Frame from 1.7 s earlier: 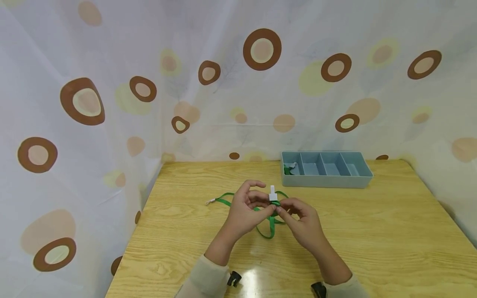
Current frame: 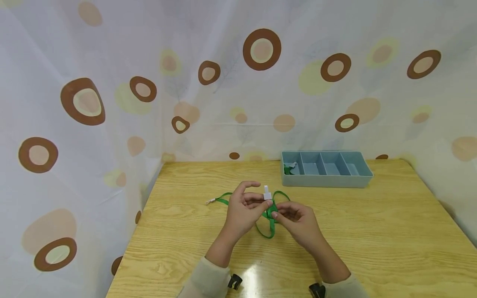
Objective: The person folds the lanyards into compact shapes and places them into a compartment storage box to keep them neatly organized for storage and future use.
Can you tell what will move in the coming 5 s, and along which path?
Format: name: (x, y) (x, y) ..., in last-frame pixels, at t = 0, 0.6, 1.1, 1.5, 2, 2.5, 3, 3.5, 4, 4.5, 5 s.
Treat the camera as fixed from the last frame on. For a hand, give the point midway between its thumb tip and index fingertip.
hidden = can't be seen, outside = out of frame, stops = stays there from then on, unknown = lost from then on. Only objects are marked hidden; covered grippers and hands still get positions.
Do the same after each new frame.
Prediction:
green lanyard with white clip: (271, 208) (270, 208) (271, 208) (273, 209) (281, 202) (290, 199) (290, 200) (292, 202) (293, 201) (295, 187) (317, 162)
left hand: (271, 192) (272, 196) (273, 198) (274, 199) (278, 195) (280, 182) (286, 177) (290, 174) stops
right hand: (278, 209) (277, 202) (278, 204) (278, 205) (286, 200) (294, 195) (295, 197) (298, 199) (299, 198) (301, 186) (319, 160)

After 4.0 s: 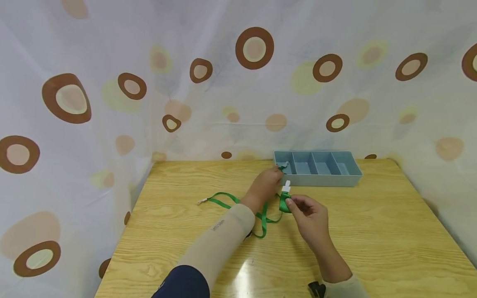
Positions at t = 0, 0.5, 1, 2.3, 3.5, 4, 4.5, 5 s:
green lanyard with white clip: (285, 200) (287, 187) (309, 161) (304, 170) stops
left hand: (285, 176) (284, 177) (282, 176) (284, 177) (245, 180) (219, 197) (214, 201) (220, 202)
right hand: (291, 198) (293, 185) (311, 160) (298, 182) (289, 200) (284, 198) stops

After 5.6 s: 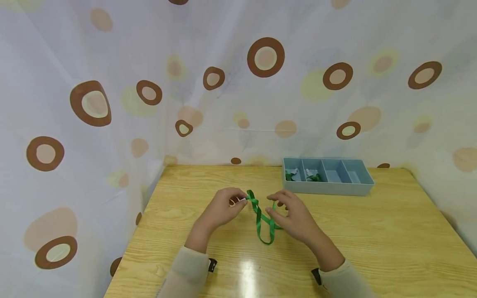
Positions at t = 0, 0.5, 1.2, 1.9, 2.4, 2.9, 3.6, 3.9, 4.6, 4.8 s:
green lanyard with white clip: (262, 217) (264, 217) (266, 221) (279, 215) (278, 205) (279, 200) (275, 195) (278, 196) (282, 196) (286, 198)
left hand: (253, 199) (269, 202) (273, 200) (264, 194) (247, 185) (241, 182) (225, 179) (221, 179) stops
right hand: (270, 203) (267, 206) (270, 207) (285, 212) (304, 212) (315, 212) (338, 212) (349, 213) (360, 213) (364, 215)

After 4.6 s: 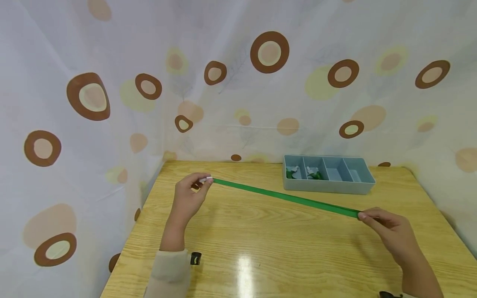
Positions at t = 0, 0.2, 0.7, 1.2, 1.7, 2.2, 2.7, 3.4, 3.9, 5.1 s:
green lanyard with white clip: (284, 197) (287, 199) (290, 199) (291, 198) (293, 204) (285, 219) (279, 227) (281, 222) stops
left hand: (219, 178) (220, 179) (221, 180) (222, 179) (229, 176) (244, 181) (264, 187) (284, 194) (286, 196) (286, 200)
right hand: (360, 214) (365, 216) (372, 210) (372, 207) (370, 206) (344, 204) (317, 199) (295, 199) stops

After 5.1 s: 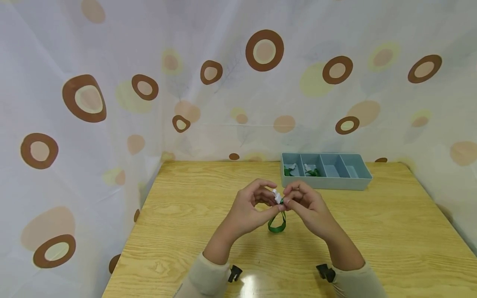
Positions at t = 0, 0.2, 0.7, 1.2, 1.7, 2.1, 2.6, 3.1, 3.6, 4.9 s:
green lanyard with white clip: (278, 217) (277, 217) (280, 212) (275, 205) (273, 203) (274, 201) (275, 202) (277, 201) (275, 195) (281, 217)
left hand: (284, 197) (284, 197) (282, 193) (275, 187) (268, 183) (263, 179) (258, 178) (251, 175) (241, 169) (248, 176)
right hand: (289, 196) (288, 197) (289, 196) (282, 210) (283, 221) (288, 217) (297, 216) (307, 215) (311, 213) (318, 240)

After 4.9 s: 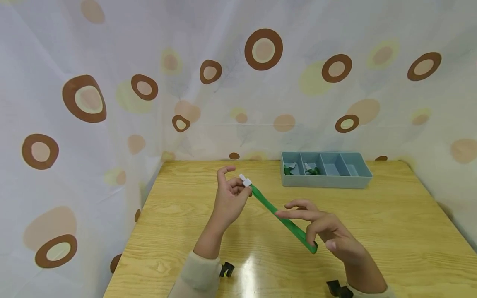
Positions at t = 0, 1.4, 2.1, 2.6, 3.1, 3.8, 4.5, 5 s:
green lanyard with white clip: (281, 216) (264, 214) (271, 218) (277, 222) (260, 208) (271, 208) (267, 196) (278, 211)
left hand: (248, 175) (244, 173) (257, 181) (266, 187) (264, 182) (266, 180) (242, 168) (245, 169)
right hand: (318, 239) (298, 244) (300, 232) (299, 223) (293, 210) (276, 219) (290, 222) (324, 245)

